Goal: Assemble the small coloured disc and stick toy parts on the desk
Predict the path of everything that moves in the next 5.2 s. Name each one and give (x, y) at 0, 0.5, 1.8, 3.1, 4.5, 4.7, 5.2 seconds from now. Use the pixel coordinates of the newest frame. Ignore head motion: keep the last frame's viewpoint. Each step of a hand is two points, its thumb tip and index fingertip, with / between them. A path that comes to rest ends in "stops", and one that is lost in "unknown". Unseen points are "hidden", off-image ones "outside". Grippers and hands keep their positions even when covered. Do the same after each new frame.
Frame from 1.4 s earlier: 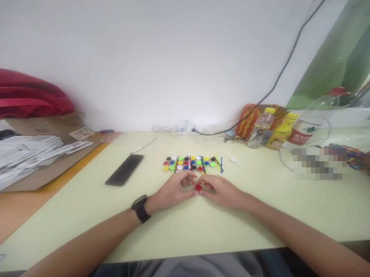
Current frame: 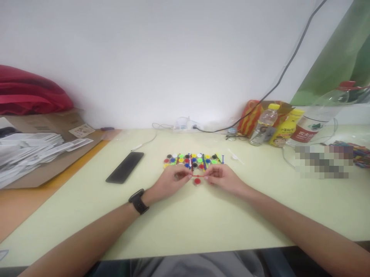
left hand: (191, 176)/(193, 177) (193, 177)/(195, 177) (183, 163)/(185, 153) (195, 162)/(198, 148) (201, 180)/(202, 177) (201, 180)/(202, 172) (188, 161)/(194, 160)
right hand: (203, 179)/(205, 178) (203, 178)/(204, 178) (206, 168)/(202, 161) (210, 158)/(210, 149) (205, 176)/(203, 174) (205, 174)/(203, 166) (209, 170)/(215, 180)

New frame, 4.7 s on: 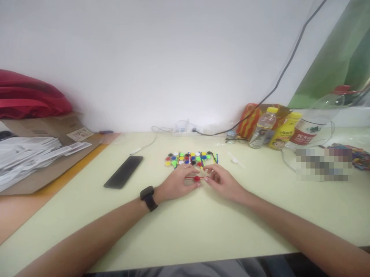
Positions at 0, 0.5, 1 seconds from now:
left hand: (201, 185)/(202, 176) (188, 165)/(194, 164) (182, 166)/(185, 166)
right hand: (205, 178)/(203, 170) (209, 174)/(216, 184) (206, 194)/(203, 195)

